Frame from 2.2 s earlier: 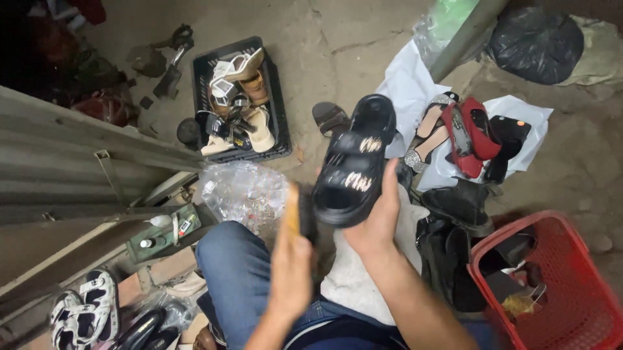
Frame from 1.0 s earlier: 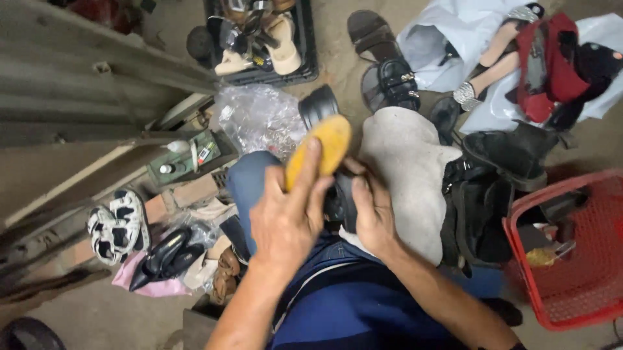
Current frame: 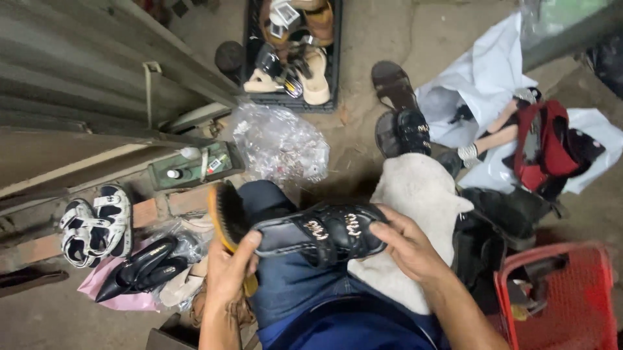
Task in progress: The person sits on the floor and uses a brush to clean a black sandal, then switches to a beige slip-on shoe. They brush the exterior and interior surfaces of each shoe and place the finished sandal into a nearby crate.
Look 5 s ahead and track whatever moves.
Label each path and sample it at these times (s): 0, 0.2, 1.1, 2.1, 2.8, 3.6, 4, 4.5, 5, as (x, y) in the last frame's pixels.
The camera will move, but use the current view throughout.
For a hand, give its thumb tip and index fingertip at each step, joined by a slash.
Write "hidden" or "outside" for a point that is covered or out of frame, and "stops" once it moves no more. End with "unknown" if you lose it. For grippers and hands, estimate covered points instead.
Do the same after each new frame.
yellow wooden shoe brush: (229, 222) (234, 207) (248, 90) (193, 234) (246, 202) (234, 264) (251, 249) (250, 232) (235, 212)
black sandal with gold lettering: (319, 234) (317, 201) (271, 44) stops
black sandal with gold lettering: (414, 133) (414, 133) (414, 133) (421, 135) (456, 117) (315, 276) (333, 288) (341, 56) (318, 19)
left hand: (258, 232)/(250, 240) (257, 213)/(248, 225) (263, 77)/(264, 87) (219, 239)/(217, 219) (271, 206)/(268, 195) (267, 276)/(263, 252) (269, 258)/(277, 238) (269, 232)/(276, 219) (270, 201)/(264, 187)
right hand: (374, 226)/(359, 212) (420, 204)/(407, 188) (427, 209)/(453, 185) (410, 151)/(414, 160) (442, 135)/(452, 155) (407, 283)/(404, 251) (407, 278)/(392, 242) (378, 94)/(386, 76) (345, 47)/(342, 48)

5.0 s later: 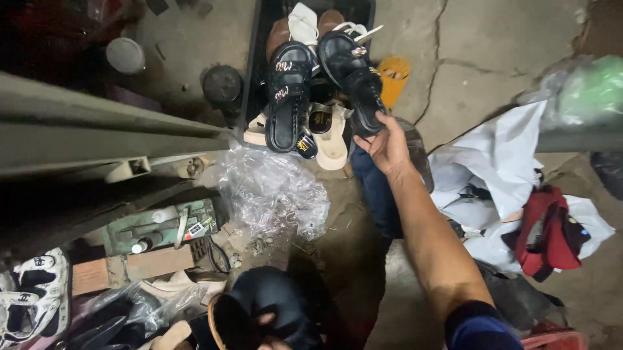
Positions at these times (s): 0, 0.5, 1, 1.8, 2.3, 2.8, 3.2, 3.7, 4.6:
yellow wooden shoe brush: (231, 323) (260, 321) outside outside outside outside outside outside outside
black sandal with gold lettering: (352, 81) (350, 114) stops
beige block-heel slip-on shoe: (167, 338) (167, 338) (167, 338) (167, 338) (167, 338) (171, 335) outside (251, 337) (423, 325)
left hand: (277, 309)/(266, 280) (292, 334)/(288, 301) outside outside outside outside outside outside outside
right hand: (376, 114)/(369, 110) (367, 156)/(372, 142) (397, 339)/(429, 304) (412, 345)/(448, 313) (411, 335)/(447, 307) (407, 335)/(442, 308) (406, 338)/(442, 308) outside/(436, 314) outside/(453, 339)

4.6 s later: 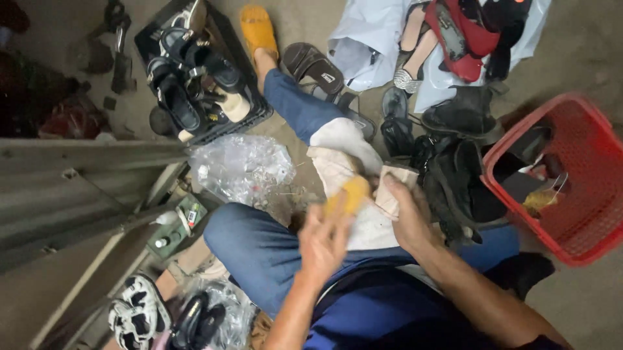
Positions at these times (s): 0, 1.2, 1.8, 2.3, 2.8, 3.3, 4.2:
yellow wooden shoe brush: (346, 199) (308, 172) (345, 193) (333, 225) (314, 207) (323, 224) (287, 203)
beige block-heel slip-on shoe: (358, 179) (357, 182) (334, 177) (305, 174) (301, 166) (311, 149) (307, 203)
left hand: (343, 212)/(337, 188) (317, 193)/(310, 177) (350, 222)/(335, 197) (333, 246)/(317, 219) (307, 236)/(299, 203) (311, 247)/(308, 214) (305, 231)/(281, 208)
right hand: (390, 177)/(386, 174) (371, 194)/(375, 181) (398, 161)/(362, 161) (378, 191)/(343, 168) (327, 237)/(335, 175) (324, 231)/(338, 181) (332, 187)/(302, 149)

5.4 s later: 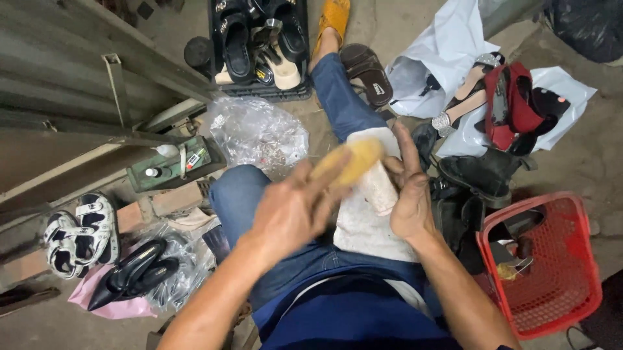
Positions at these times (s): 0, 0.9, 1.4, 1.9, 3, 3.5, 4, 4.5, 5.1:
yellow wooden shoe brush: (349, 163) (382, 195) (368, 190) (337, 150) (373, 165) (366, 151) (382, 183) (370, 202) (383, 189)
beige block-heel slip-on shoe: (378, 185) (376, 177) (378, 176) (376, 174) (419, 194) (420, 192) (407, 195) (399, 199) (388, 203)
left hand: (348, 200)/(352, 166) (386, 215)/(386, 185) (362, 204)/(368, 183) (346, 172)/(345, 150) (379, 191)/(376, 170) (376, 180)/(377, 164) (381, 199)/(383, 174) (368, 211)/(372, 197) (368, 186)/(368, 170)
right hand: (432, 175)/(401, 121) (434, 169)/(415, 167) (424, 185)/(429, 171) (381, 210)/(395, 206) (483, 205)/(432, 204) (492, 195)/(437, 203) (481, 203)/(422, 210) (456, 216)/(418, 223) (422, 241)/(419, 231)

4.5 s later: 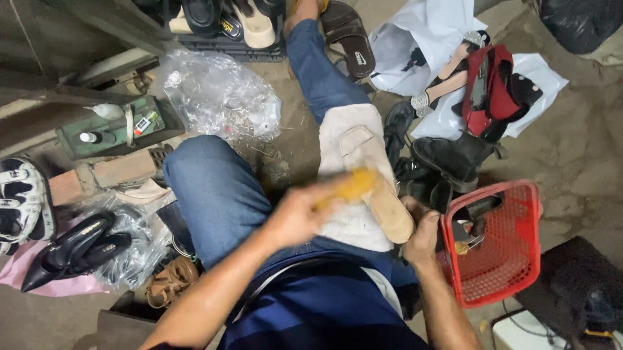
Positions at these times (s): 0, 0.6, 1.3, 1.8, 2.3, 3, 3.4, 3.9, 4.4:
yellow wooden shoe brush: (348, 189) (361, 175) (369, 170) (391, 166) (354, 201) (346, 191) (337, 178) stops
beige block-heel slip-on shoe: (376, 185) (364, 189) (384, 155) (368, 154) (355, 157) (365, 169) (367, 190) (358, 187) (343, 182)
left hand: (345, 198)/(349, 183) (346, 171)/(347, 152) (368, 200)/(376, 173) (380, 201)/(392, 164) (350, 222)/(359, 194) (340, 219)/(348, 192) (328, 204)/(333, 174) (327, 206)/(332, 175) (325, 208)/(326, 197)
right hand: (432, 206)/(392, 210) (398, 233)/(393, 218) (456, 199)/(396, 193) (433, 152)/(408, 145) (419, 139)/(370, 144) (382, 153)/(358, 164) (375, 154)/(356, 157) (371, 164)/(352, 161) (367, 172)/(355, 166)

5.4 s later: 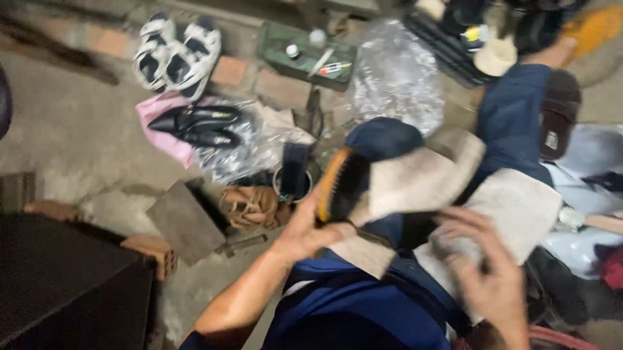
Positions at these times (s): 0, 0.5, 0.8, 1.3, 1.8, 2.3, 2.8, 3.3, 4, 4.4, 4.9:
yellow wooden shoe brush: (341, 187) (219, 163) (237, 164) (247, 136) (240, 100) (229, 108) (172, 119) (401, 137) (508, 241) (517, 248) (512, 229)
beige block-heel slip-on shoe: (404, 194) (231, 150) (244, 151) (242, 153) (239, 155) (239, 155) (239, 155) hidden hidden hidden hidden
beige block-heel slip-on shoe: (284, 126) (284, 126) (284, 126) (284, 126) (285, 127) (281, 126) (256, 106) (441, 241) (500, 263) (490, 281) (501, 276)
left hand: (351, 226)/(347, 173) (231, 181)/(216, 164) (234, 183)/(225, 158) (236, 157)/(236, 145) (263, 105)/(252, 111) (251, 116)/(245, 121) (214, 125)/(210, 129) (421, 183)/(404, 188) (491, 254)/(510, 225) (502, 258)/(520, 234) (500, 239)/(518, 222)
right hand: (457, 255)/(444, 234) (502, 228)/(524, 215) (482, 228)/(510, 215) (485, 224)/(511, 213) (492, 221)/(515, 210) (498, 222)/(520, 212) (500, 228)/(514, 215) (459, 230)/(429, 207) (523, 268)/(490, 250) (517, 275)/(499, 246) (527, 270)/(496, 262)

